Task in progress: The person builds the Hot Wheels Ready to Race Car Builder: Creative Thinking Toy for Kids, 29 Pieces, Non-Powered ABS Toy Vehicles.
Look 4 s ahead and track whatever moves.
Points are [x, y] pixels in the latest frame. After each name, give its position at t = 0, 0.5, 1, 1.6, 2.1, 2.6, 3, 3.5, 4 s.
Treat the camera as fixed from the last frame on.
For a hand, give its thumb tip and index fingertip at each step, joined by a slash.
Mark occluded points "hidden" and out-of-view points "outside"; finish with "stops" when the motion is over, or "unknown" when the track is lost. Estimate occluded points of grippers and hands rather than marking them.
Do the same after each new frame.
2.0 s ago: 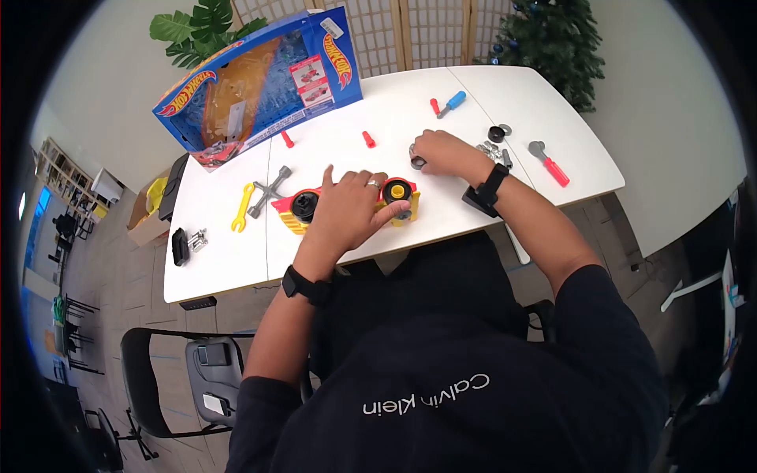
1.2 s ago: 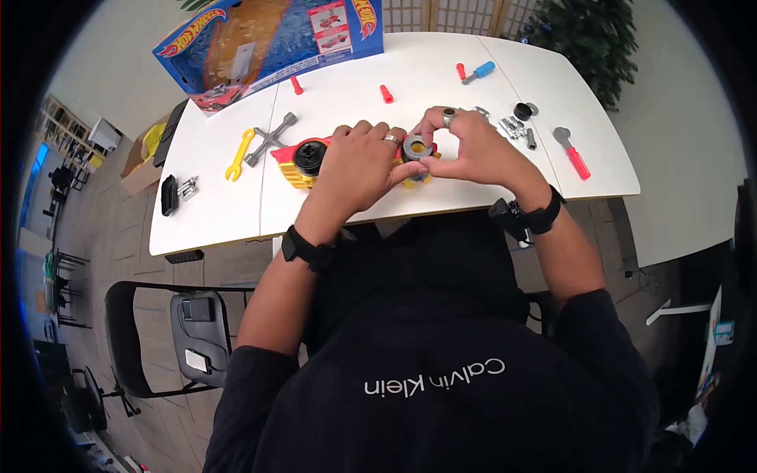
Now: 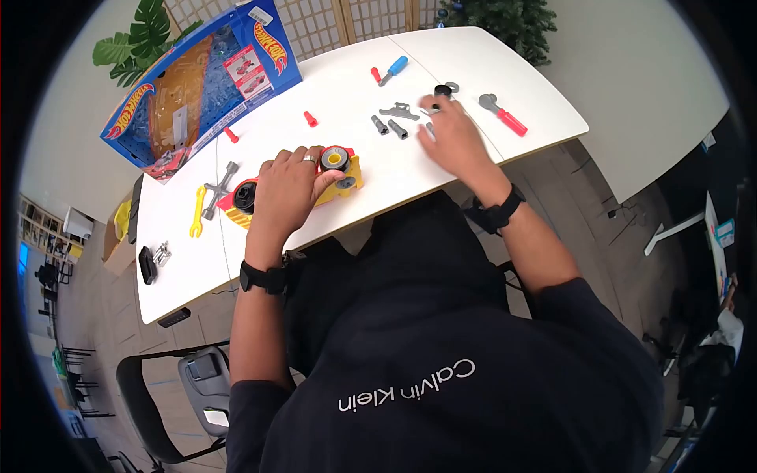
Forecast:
gray plastic screw: [431, 129] [442, 118] [337, 144] [331, 155] stops
right hand: [418, 129]/[423, 107] [439, 125]/[448, 123] [356, 129]/[337, 127] [327, 152]/[324, 146] [352, 146]/[342, 139] [339, 138]/[346, 130] [347, 152]/[340, 150] [331, 164]/[332, 152] [345, 152]/[342, 151]

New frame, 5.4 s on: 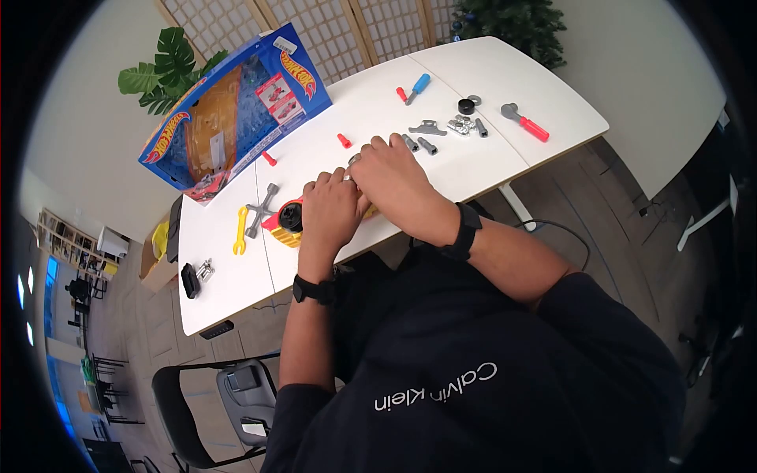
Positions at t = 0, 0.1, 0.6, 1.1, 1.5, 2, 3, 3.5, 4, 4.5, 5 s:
red and yellow toy car: [329, 209] [329, 210] [329, 206] [330, 208] [329, 208] [333, 207] [317, 240] [335, 245] [342, 242] [344, 250] [343, 253]
black toy wheel: [466, 106] [466, 106] [466, 106] [466, 106] [466, 106] [466, 106] [466, 106] [466, 106] [319, 167] [300, 210] [316, 211]
left hand: [372, 188]/[351, 187] [372, 187]/[351, 186] [378, 196]/[355, 178] [385, 186]/[354, 179] [376, 192]/[353, 177] [383, 206]/[355, 174] [260, 206]/[301, 201] [279, 218]/[316, 208] [290, 208]/[321, 200] [289, 221]/[318, 201] [291, 225]/[326, 215]
right hand: [369, 176]/[367, 175] [368, 177]/[367, 174] [370, 180]/[369, 163] [380, 174]/[371, 171] [370, 184]/[370, 179] [411, 157]/[415, 148] [445, 129]/[458, 131] [477, 111]/[459, 97] [339, 178]/[324, 146] [314, 221]/[301, 192] [467, 99]/[462, 86]

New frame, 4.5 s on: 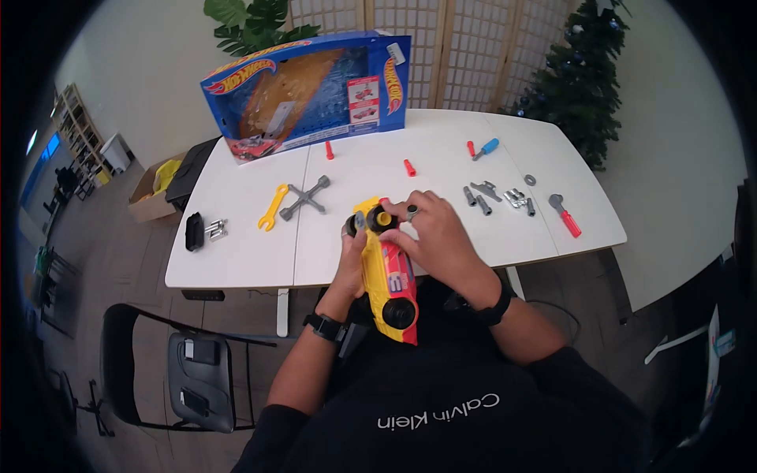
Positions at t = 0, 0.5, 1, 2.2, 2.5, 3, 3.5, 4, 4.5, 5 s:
black toy wheel: [381, 219] [369, 224] [381, 223] [375, 218] [378, 221] [385, 222] [397, 222] [400, 221] [398, 220] [403, 225]
gray wheel rim ring: [530, 180] [529, 179] [497, 160] [382, 217] [379, 220] [387, 221] [401, 222] [405, 221] [403, 220] [409, 223]
gray plastic screw: [484, 205] [484, 205] [484, 205] [484, 205] [484, 205] [492, 204] [415, 223] stops
left hand: [349, 223]/[377, 214] [343, 226]/[376, 231] [360, 225]/[380, 225] [358, 220]/[378, 217] [366, 226]/[375, 224] [376, 229]/[376, 218] [385, 229]/[373, 218] stops
right hand: [387, 235]/[387, 203] [527, 177]/[527, 165] [494, 165]/[499, 150] [394, 261]/[382, 217] [505, 210]/[514, 207] [496, 210]/[500, 205] [435, 229]/[424, 212] [422, 217]/[432, 215] [405, 227]/[413, 215] [408, 229]/[415, 219]

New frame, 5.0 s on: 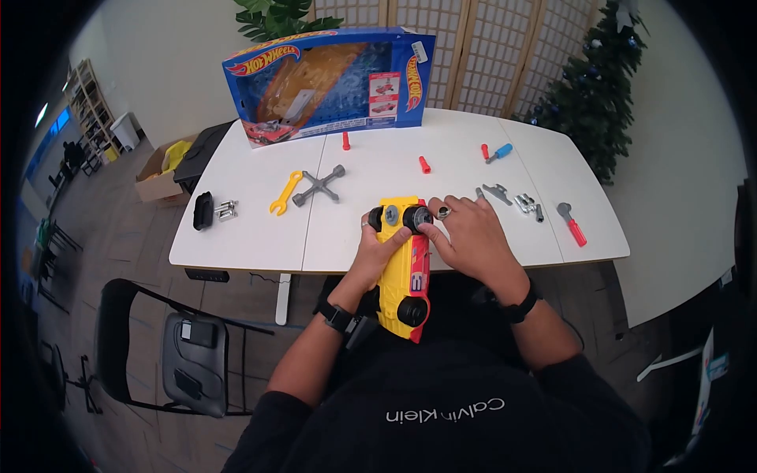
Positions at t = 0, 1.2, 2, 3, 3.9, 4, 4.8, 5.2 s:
red and yellow toy car: [403, 268] [376, 246] [431, 223] stops
chrome toy engine: [525, 203] [525, 203] hidden [470, 213] [472, 220] stops
gray plastic screw: [539, 213] [539, 213] [539, 213] [539, 213] [475, 199] [471, 206] [469, 207] [470, 214]
left hand: [405, 222]/[386, 210] [309, 236]/[342, 196] [397, 231]/[364, 208] [429, 255]/[430, 219] [421, 253]/[425, 218] stops
right hand: [424, 221]/[431, 213] [417, 305]/[428, 228] [500, 206]/[509, 176] [468, 232]/[460, 206] [482, 200]/[478, 193] [477, 201]/[470, 194] [463, 203]/[461, 194] [471, 205]/[470, 198]

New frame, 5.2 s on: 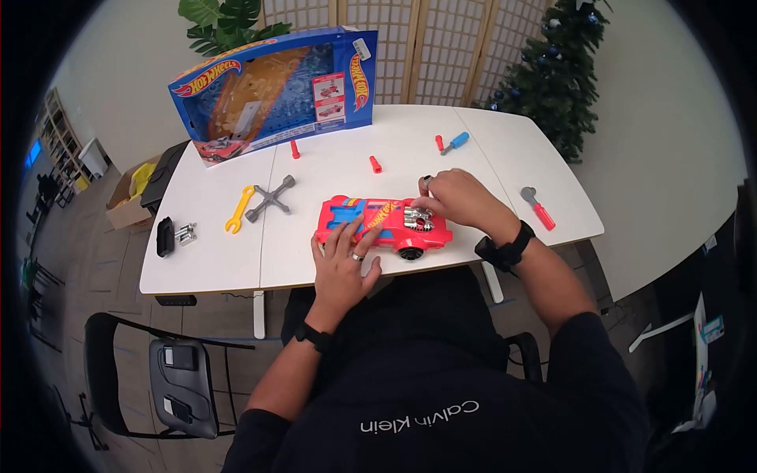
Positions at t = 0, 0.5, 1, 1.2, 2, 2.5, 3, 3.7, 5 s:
gray plastic screw: hidden hidden hidden hidden hidden [435, 190] [426, 214] [425, 216] hidden
right hand: [421, 203]/[420, 195] [419, 207]/[423, 198] [412, 210]/[422, 199] [413, 210]/[429, 202] [424, 193]/[440, 200] [448, 187]/[450, 180] [437, 216]/[429, 204] [424, 216]/[432, 206] [426, 218]/[428, 208]

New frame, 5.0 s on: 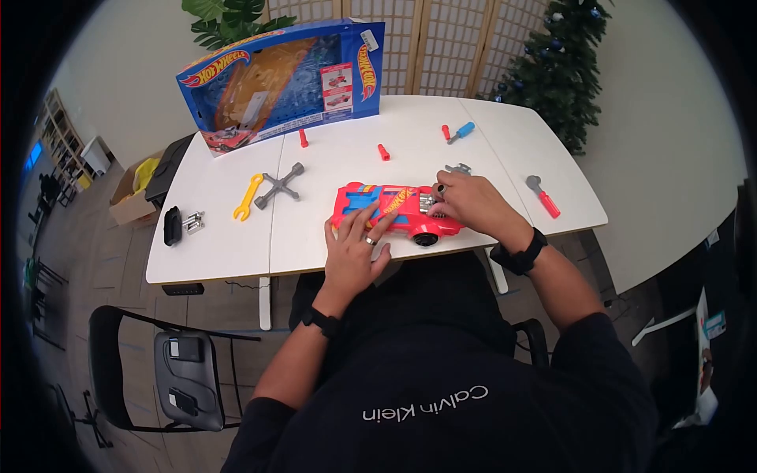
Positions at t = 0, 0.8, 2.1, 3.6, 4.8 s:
chrome exhaust pipe piece: [193, 221] [193, 221] [199, 219] [364, 202] [366, 207]
left hand: [383, 245]/[392, 209] [383, 243]/[390, 207] [195, 229]/[201, 210] [340, 188]/[334, 184] [356, 231]/[333, 206]
right hand: [436, 202]/[437, 193] [443, 201]/[434, 195] [494, 209]/[507, 224] [362, 210]/[357, 192] [373, 233]/[374, 206]

